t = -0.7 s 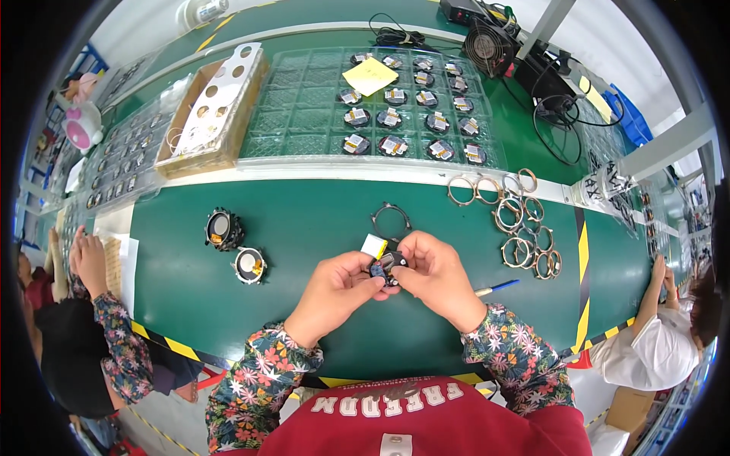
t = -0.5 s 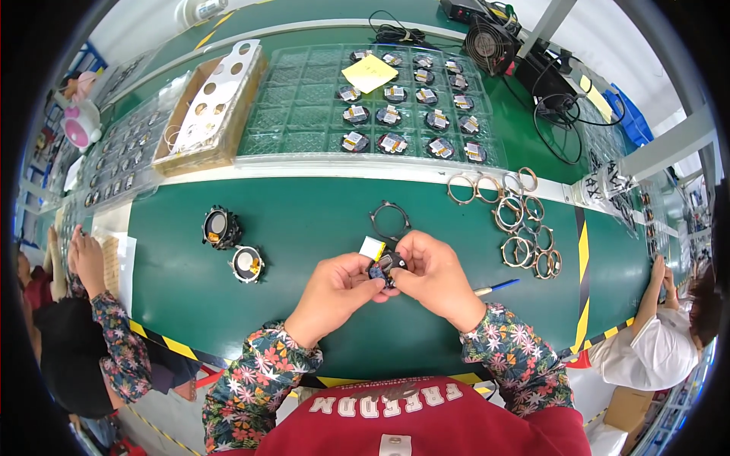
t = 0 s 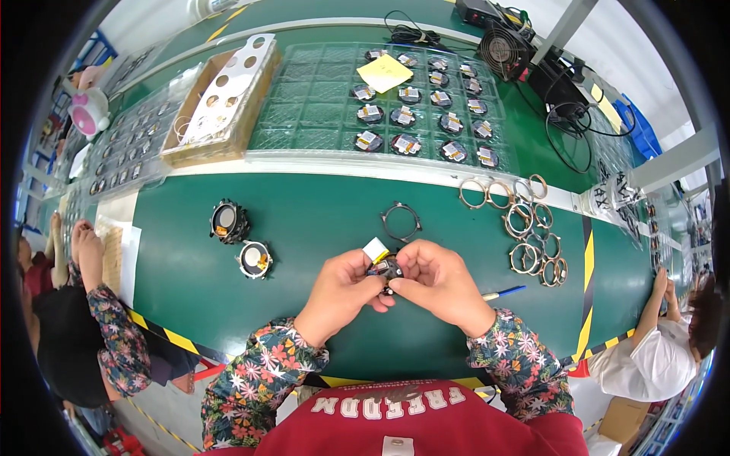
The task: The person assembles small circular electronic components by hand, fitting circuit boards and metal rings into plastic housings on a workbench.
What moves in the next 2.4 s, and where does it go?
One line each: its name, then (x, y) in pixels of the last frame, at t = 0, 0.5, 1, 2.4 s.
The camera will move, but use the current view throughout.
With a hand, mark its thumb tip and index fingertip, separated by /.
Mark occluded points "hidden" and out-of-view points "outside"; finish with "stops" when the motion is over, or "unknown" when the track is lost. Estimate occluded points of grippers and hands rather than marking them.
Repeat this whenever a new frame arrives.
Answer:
right hand: (396, 288)/(399, 272) (412, 274)/(412, 254) (414, 271)/(416, 256) (416, 280)/(408, 272)

